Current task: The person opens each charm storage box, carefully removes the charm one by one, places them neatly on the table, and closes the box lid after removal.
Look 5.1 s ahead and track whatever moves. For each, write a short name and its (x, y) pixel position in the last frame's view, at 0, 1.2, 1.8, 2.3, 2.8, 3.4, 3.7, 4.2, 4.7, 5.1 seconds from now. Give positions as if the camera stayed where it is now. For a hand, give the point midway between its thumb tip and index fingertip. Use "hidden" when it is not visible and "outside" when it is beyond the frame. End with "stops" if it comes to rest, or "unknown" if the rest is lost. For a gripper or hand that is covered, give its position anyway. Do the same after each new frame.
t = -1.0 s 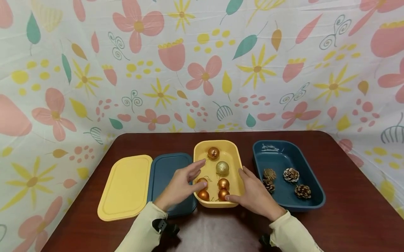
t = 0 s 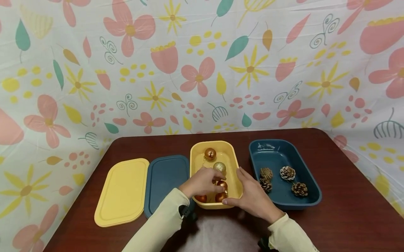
small gold ball ornament: (223, 185) (226, 186) (214, 171) (196, 157) (168, 155) (157, 165) (156, 164) (157, 161) (160, 159) (160, 159)
left hand: (231, 184) (234, 187) (222, 171) (202, 156) (174, 155) (163, 164) (163, 164) (161, 161) (166, 157) (181, 154)

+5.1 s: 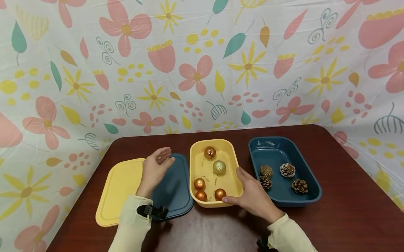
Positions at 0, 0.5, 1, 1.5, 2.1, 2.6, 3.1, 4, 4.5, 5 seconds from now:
glittery pale gold ball ornament: (219, 167) (219, 167) (219, 167) (220, 168) (224, 172) (218, 168) (197, 152) (163, 160) (155, 169) (153, 168)
left hand: (180, 153) (208, 154) (221, 158) (226, 162) (232, 173) (227, 167) (205, 152) (170, 159) (163, 168) (161, 167)

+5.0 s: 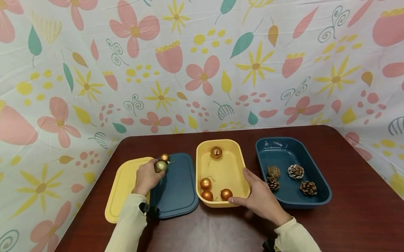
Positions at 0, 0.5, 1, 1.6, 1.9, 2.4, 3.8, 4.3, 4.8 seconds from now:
left hand: (167, 166) (166, 167) (171, 156) (193, 137) (207, 136) (224, 143) (229, 155) (228, 154) (227, 149)

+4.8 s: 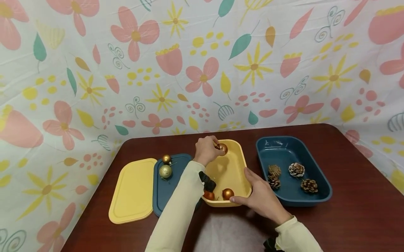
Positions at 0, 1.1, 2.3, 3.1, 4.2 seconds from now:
shiny copper ball ornament: (222, 149) (187, 143) (179, 158) stops
left hand: (228, 149) (194, 144) (185, 159) (219, 171) (214, 184)

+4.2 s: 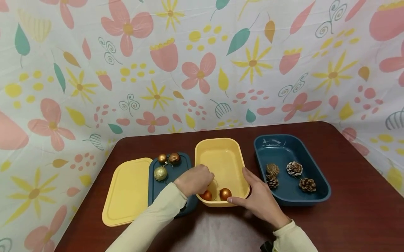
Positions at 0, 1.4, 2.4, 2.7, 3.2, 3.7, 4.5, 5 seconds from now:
matte orange ball ornament: hidden (216, 176) (187, 163) (177, 165) (176, 170) (176, 168) (182, 166) (182, 166)
left hand: (212, 184) (226, 177) (197, 164) (188, 166) (185, 171) (183, 170) (227, 179) (235, 186)

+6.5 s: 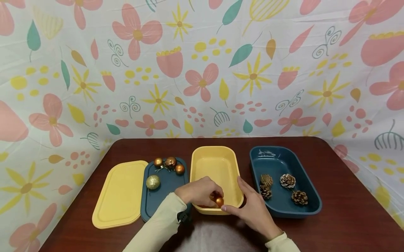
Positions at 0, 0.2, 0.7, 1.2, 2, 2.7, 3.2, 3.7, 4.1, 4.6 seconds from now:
matte orange ball ornament: (219, 201) (219, 200) (220, 195) (216, 179) (207, 170) (195, 166) (186, 168) (185, 170) (184, 172) (182, 176)
left hand: (228, 203) (227, 202) (229, 197) (225, 179) (215, 170) (202, 165) (193, 167) (192, 169) (191, 171) (190, 175)

